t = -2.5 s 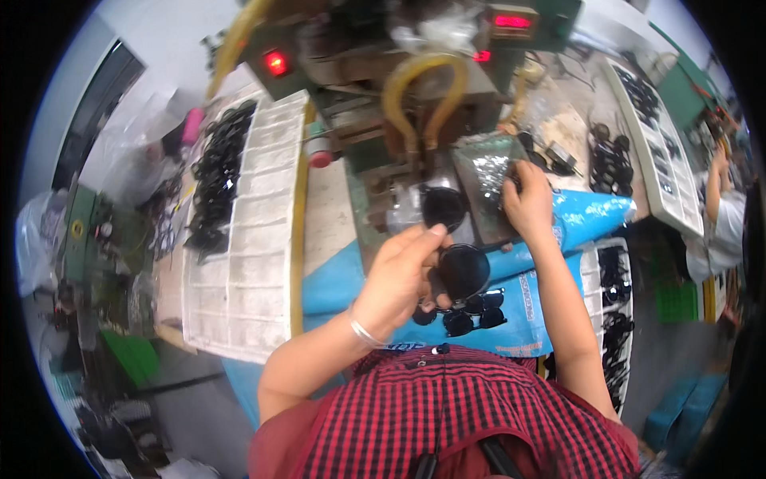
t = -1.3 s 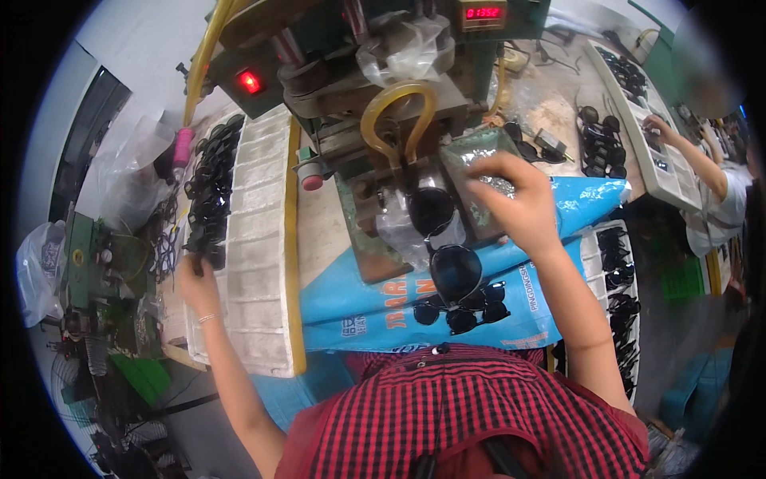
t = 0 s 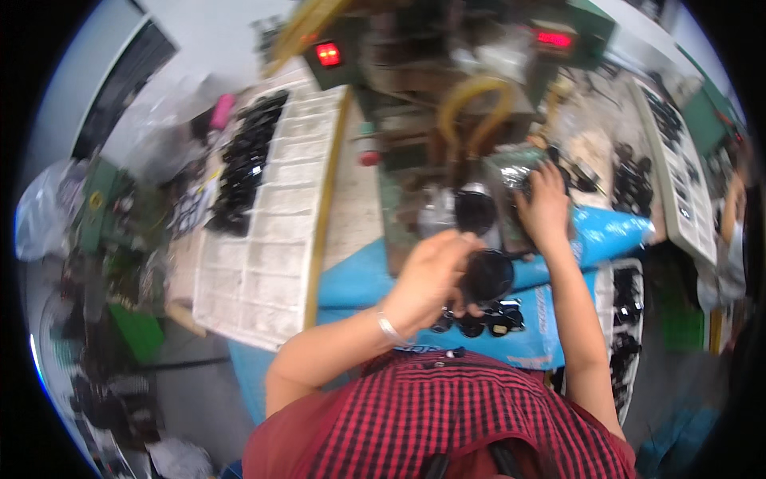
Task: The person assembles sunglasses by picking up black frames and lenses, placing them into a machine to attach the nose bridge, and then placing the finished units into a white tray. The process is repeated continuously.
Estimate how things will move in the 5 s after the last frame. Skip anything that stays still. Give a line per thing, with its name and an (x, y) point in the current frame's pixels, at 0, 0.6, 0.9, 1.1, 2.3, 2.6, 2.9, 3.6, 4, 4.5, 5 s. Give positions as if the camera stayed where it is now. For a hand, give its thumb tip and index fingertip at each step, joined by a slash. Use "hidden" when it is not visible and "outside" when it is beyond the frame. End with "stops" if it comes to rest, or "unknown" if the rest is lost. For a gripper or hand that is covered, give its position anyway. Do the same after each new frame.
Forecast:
black sunglasses front: hidden hidden (230, 219) (233, 217) (465, 249) (479, 248) (501, 236) (476, 248) (476, 248) hidden hidden
black sunglasses front: hidden hidden hidden hidden hidden hidden hidden (223, 222) (305, 199) (360, 115) (458, 250)
left hand: (473, 234)/(482, 253) (230, 223)/(232, 219) (231, 224)/(233, 221) (233, 221)/(234, 220) (476, 220)/(486, 263) (484, 213)/(497, 258) (493, 212)/(510, 254) (213, 229)/(215, 225) (300, 199)/(300, 193) (358, 124)/(339, 102) (435, 243)/(444, 240)
right hand: (522, 193)/(533, 180) (529, 181)/(535, 173) (539, 197)/(542, 190) (533, 198)/(532, 189) (531, 210)/(539, 204) (532, 197)/(538, 191) (530, 191)/(536, 180) (526, 190)/(530, 178) (495, 186)/(494, 173) (460, 187)/(476, 152) (531, 226)/(533, 201)

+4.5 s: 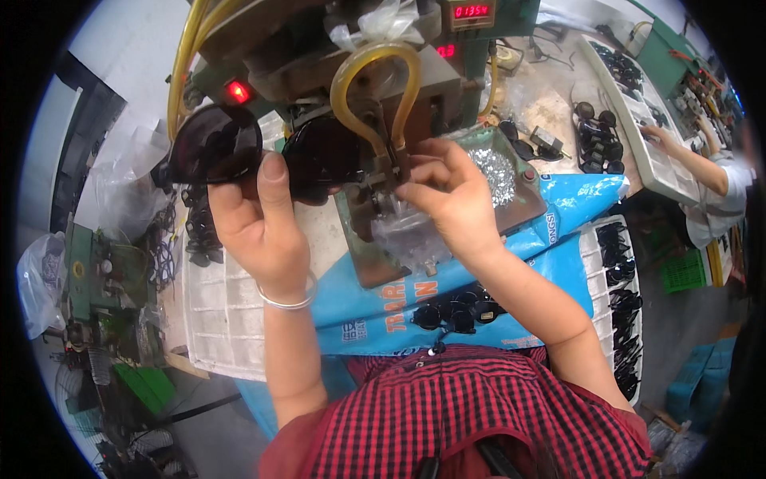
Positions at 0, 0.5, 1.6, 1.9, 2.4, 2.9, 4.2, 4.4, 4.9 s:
black sunglasses front: (270, 150) (408, 258) (442, 244) (442, 244) (442, 244) hidden hidden hidden hidden
black sunglasses front: hidden hidden hidden (203, 246) (264, 226) (306, 190) (441, 243) stops
black sunglasses front: hidden hidden hidden hidden hidden hidden hidden (198, 238) (258, 247)
left hand: (273, 159)/(252, 141) (383, 256)/(395, 249) (229, 256)/(226, 248) (205, 259)/(205, 247) (262, 219)/(261, 218) (309, 189)/(308, 179) (208, 250)/(208, 244) (204, 248)/(204, 241) (256, 224)/(260, 219)
right hand: (404, 189)/(415, 148) (492, 209)/(489, 183) (492, 161)/(493, 154) (506, 182)/(505, 174) (421, 182)/(422, 148) (425, 207)/(426, 152) (497, 167)/(498, 160) (526, 190)/(527, 180) (430, 181)/(435, 147)

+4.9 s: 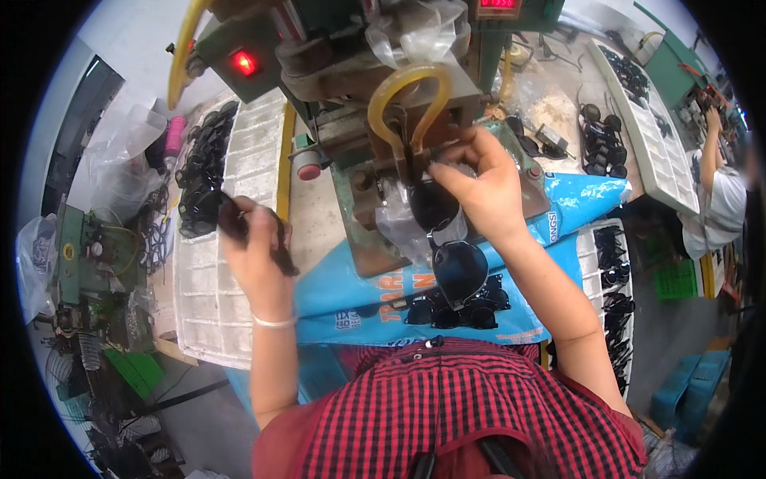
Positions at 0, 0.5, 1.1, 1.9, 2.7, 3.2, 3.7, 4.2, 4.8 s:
black sunglasses front: (254, 232) (230, 170) (449, 235) (449, 234) (449, 234) hidden hidden hidden hidden
black sunglasses front: hidden hidden hidden hidden (201, 247) (224, 214) (311, 273) (437, 262) (442, 235)
left hand: (252, 207)/(257, 203) (202, 138)/(260, 138) (432, 195)/(470, 239) (392, 244)/(377, 247) (200, 256)/(203, 252) (209, 207)/(217, 192) (290, 239)/(309, 233) (447, 219)/(469, 238) (435, 186)/(455, 228)
right hand: (438, 171)/(444, 137) (413, 180)/(421, 137) (500, 175)/(505, 165) (495, 158)/(494, 144) (438, 165)/(443, 128) (418, 182)/(428, 136) (527, 210)/(529, 198) (494, 178)/(497, 173) (475, 178)/(471, 164)

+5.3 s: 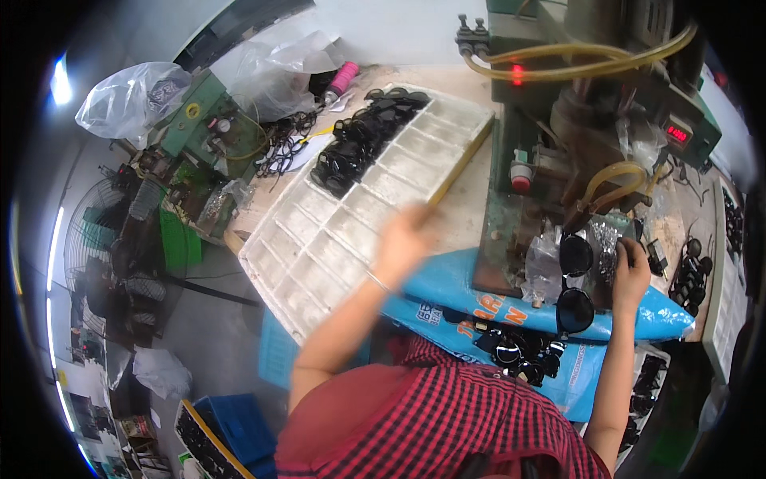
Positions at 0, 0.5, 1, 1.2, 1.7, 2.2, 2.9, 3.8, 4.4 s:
black sunglasses front: hidden (326, 178) (418, 208) (450, 158) (553, 285) (577, 284) (568, 289) hidden hidden
black sunglasses front: hidden hidden hidden hidden hidden hidden (331, 179) (535, 267) (565, 281)
left hand: (440, 231)/(437, 219) (325, 181)/(327, 173) (447, 186)/(472, 170) (486, 134)/(521, 146) (577, 247)/(587, 284) (584, 251)/(596, 293) (329, 178)/(330, 173) (536, 221)/(557, 277) (575, 248)/(587, 292)
right hand: (620, 248)/(624, 240) (623, 280)/(625, 271) (576, 230)/(592, 202) (571, 230)/(583, 200) (613, 256)/(619, 253) (616, 256)/(621, 247) (625, 280)/(627, 271) (598, 265)/(609, 242) (597, 234)/(602, 228)

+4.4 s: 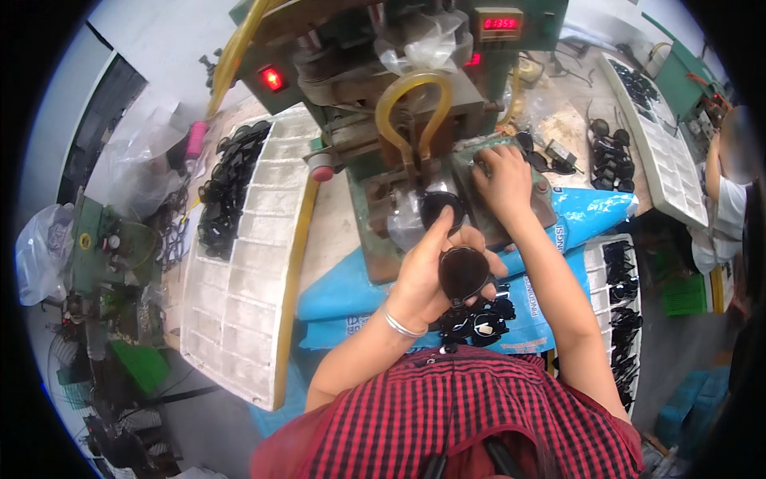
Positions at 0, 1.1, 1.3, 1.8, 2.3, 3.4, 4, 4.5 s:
black sunglasses front: hidden (211, 235) (281, 232) (264, 172) (452, 245) (457, 243) (457, 243) hidden
black sunglasses front: hidden hidden hidden hidden hidden (217, 234) (280, 225) (275, 182)
left hand: (445, 205)/(481, 244) (211, 229)/(210, 221) (274, 219)/(278, 208) (239, 146)/(300, 148) (442, 215)/(470, 249) (217, 240)/(216, 232) (268, 205)/(275, 191) (240, 160)/(295, 154)
right hand: (483, 172)/(487, 163) (496, 196)/(495, 183) (451, 180)/(455, 158) (431, 189)/(440, 154) (512, 193)/(517, 183) (502, 176)/(505, 168) (450, 178)/(447, 169) (437, 185)/(451, 139)

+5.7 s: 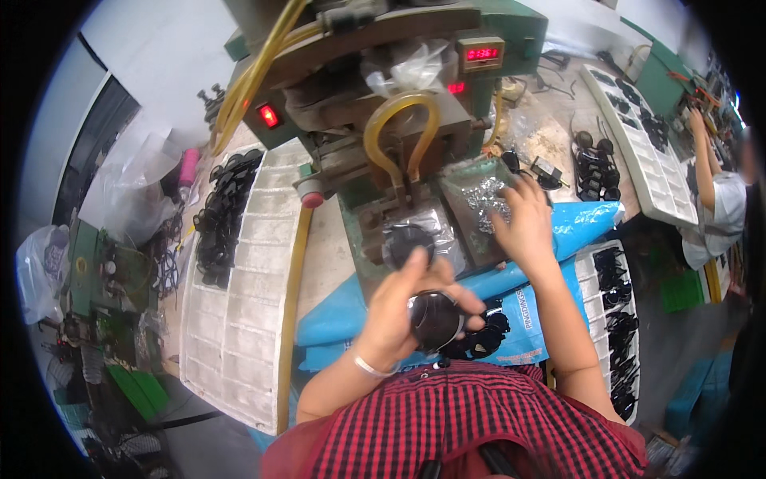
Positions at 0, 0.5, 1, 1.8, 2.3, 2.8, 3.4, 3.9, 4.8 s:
black sunglasses front: (424, 284) (451, 259) (449, 265) (449, 265) hidden hidden hidden hidden hidden
black sunglasses front: hidden hidden hidden (207, 272) (212, 259) (448, 269) (444, 265) (451, 278) (451, 278)
left hand: (408, 245)/(449, 278) (441, 230)/(474, 249) (268, 266)/(265, 260) (202, 285)/(201, 279) (214, 273)/(213, 278) (432, 260)/(441, 276) (443, 253)/(452, 269) (217, 270)/(216, 267) (209, 276)/(209, 273)
right hand: (497, 216)/(502, 197) (502, 199)/(504, 190) (510, 200)/(509, 191) (437, 205)/(447, 164) (431, 224)/(433, 176) (500, 211)/(504, 203) (497, 199)/(500, 189) (504, 204)/(503, 195) (422, 214)/(429, 172)

